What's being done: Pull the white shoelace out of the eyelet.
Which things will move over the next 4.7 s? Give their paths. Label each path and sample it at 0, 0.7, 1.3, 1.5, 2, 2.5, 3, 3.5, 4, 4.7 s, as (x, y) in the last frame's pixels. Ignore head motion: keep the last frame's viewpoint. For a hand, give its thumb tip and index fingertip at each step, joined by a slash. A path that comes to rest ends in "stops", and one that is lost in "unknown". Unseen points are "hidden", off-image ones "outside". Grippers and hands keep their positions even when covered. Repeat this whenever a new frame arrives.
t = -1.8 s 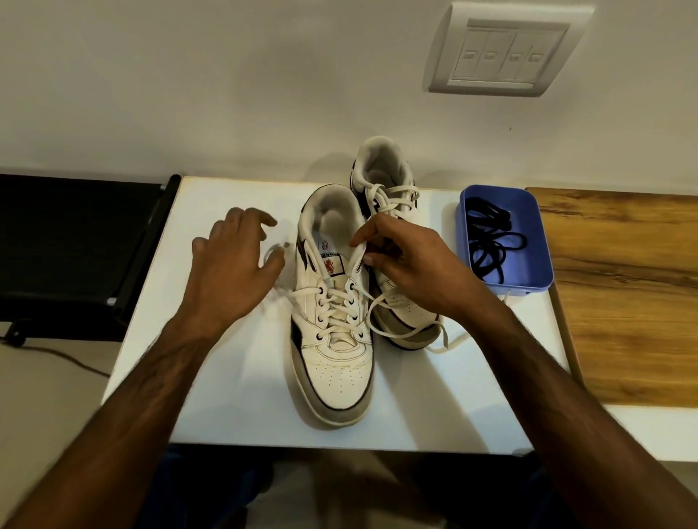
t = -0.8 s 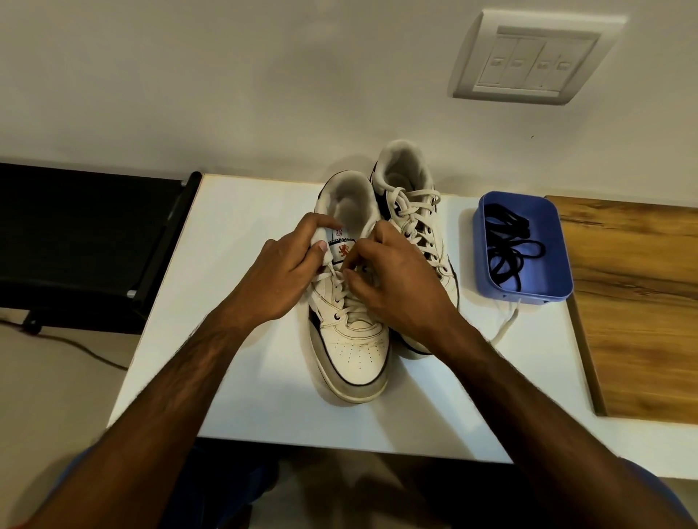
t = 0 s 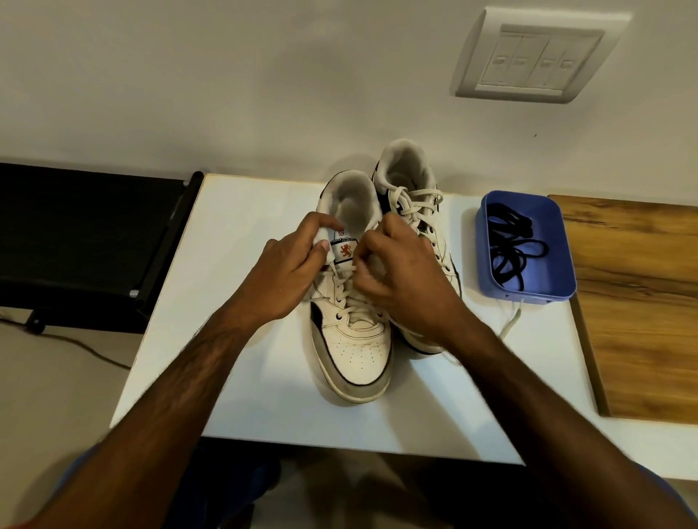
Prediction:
white shoelace: (349, 294) (349, 293) (350, 293) (345, 294) (344, 294) (349, 293) (350, 294) (359, 289) (354, 286) (373, 283)
right hand: (360, 259)/(364, 261) (343, 270)/(343, 260) (345, 260)/(347, 257) (343, 268)/(348, 265) (345, 268)/(348, 259) (352, 263)/(354, 255) (351, 264)/(351, 259) (377, 244)/(378, 244) (360, 259)/(366, 252) (396, 228)/(403, 227)

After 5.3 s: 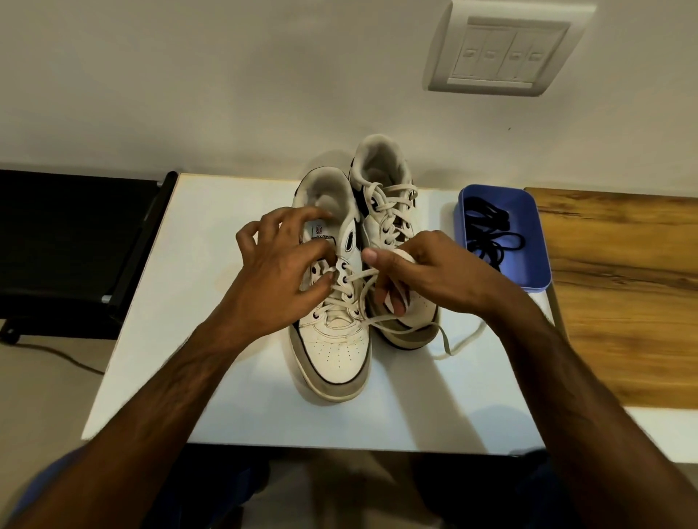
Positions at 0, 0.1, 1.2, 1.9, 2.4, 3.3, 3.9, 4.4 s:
white shoelace: (354, 292) (354, 292) (341, 297) (341, 298) (342, 294) (337, 292) (337, 290) (339, 297)
left hand: (331, 279)/(329, 268) (333, 277)/(330, 266) (337, 275)/(333, 267) (334, 266)/(327, 260) (332, 272)/(332, 250) (315, 243)/(314, 244) (303, 235)/(300, 235) (326, 259)/(322, 255)
right hand: (363, 252)/(385, 302) (361, 250)/(391, 304) (360, 252)/(351, 240) stops

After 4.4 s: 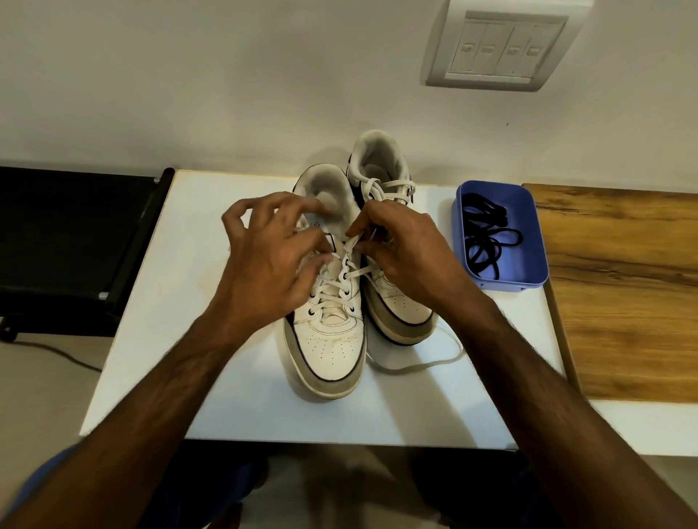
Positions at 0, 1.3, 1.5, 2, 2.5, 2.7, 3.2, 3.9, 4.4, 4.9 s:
white shoelace: (336, 292) (324, 293) (327, 294) (320, 301) (321, 295) (318, 299) (318, 296) (317, 300) (324, 290) (323, 293)
left hand: (323, 255)/(319, 250) (281, 239)/(271, 240) (317, 238)/(312, 215) (301, 258)/(301, 236) stops
right hand: (364, 247)/(353, 235) (356, 249)/(341, 234) (340, 263)/(332, 255) (313, 283)/(317, 276) (325, 276)/(324, 265) (317, 281)/(317, 270) (323, 277)/(319, 260) (318, 275)/(316, 265) (347, 243)/(353, 234) (342, 251)/(348, 246)

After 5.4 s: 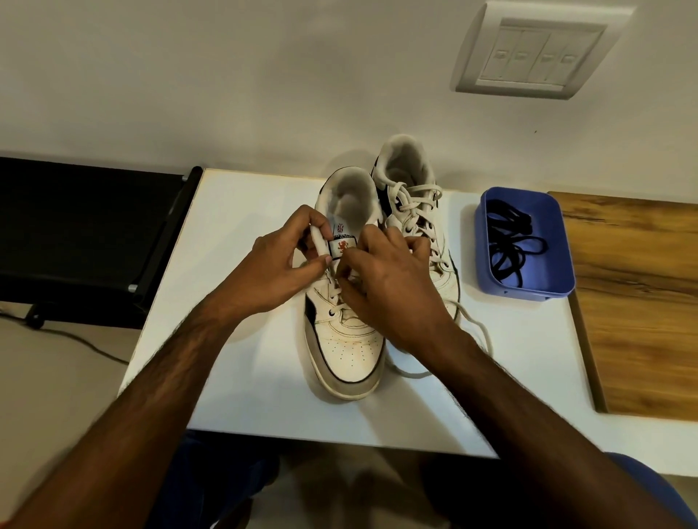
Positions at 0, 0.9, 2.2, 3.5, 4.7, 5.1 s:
white shoelace: (341, 302) (351, 291) (375, 305) stops
left hand: (329, 258)/(328, 239) (330, 259)/(328, 239) (357, 284)/(347, 271) (359, 280)/(351, 265) (345, 265)/(336, 254) (360, 278)/(352, 265)
right hand: (341, 280)/(346, 272) (368, 256)/(370, 245) (367, 243)/(380, 245) (378, 243)/(391, 258) stops

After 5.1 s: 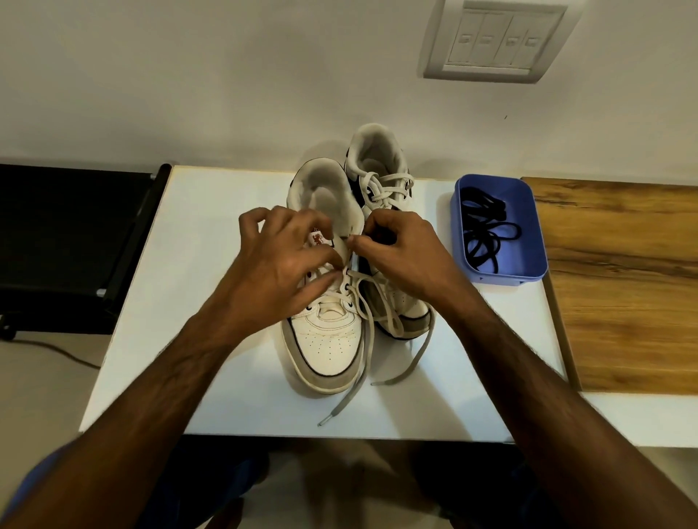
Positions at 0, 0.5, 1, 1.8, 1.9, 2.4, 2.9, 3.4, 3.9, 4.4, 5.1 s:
white shoelace: (349, 294) (347, 294) (348, 295) (347, 295) (347, 296) (344, 299) (341, 301) (341, 301) (337, 299) (326, 297) (317, 302)
left hand: (333, 271)/(325, 258) (327, 269)/(320, 259) (324, 266)/(317, 256) (329, 271)/(324, 256) (336, 275)/(330, 262) (332, 271)/(327, 258) (331, 272)/(328, 259) (328, 269)/(321, 256) (321, 266)/(314, 254) (255, 231)/(246, 233) (320, 259)/(287, 208)
right hand: (350, 234)/(364, 248) (350, 234)/(364, 247) (350, 234)/(365, 247) (350, 234)/(366, 248) (350, 233)/(366, 248) (350, 234)/(366, 248) (349, 234)/(367, 248) (350, 234)/(366, 247) (349, 234)/(368, 247) (344, 233)/(364, 251) (317, 285)/(316, 278)

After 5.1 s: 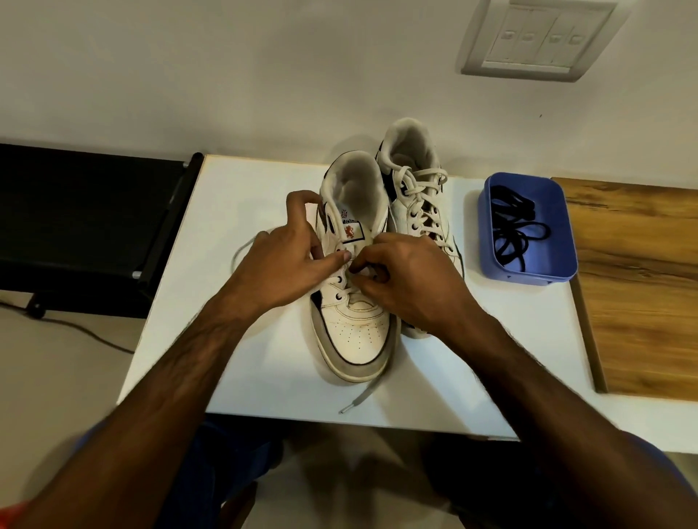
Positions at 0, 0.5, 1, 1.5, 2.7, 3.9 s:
left hand: (353, 250)/(322, 199) (326, 248)/(340, 207) stops

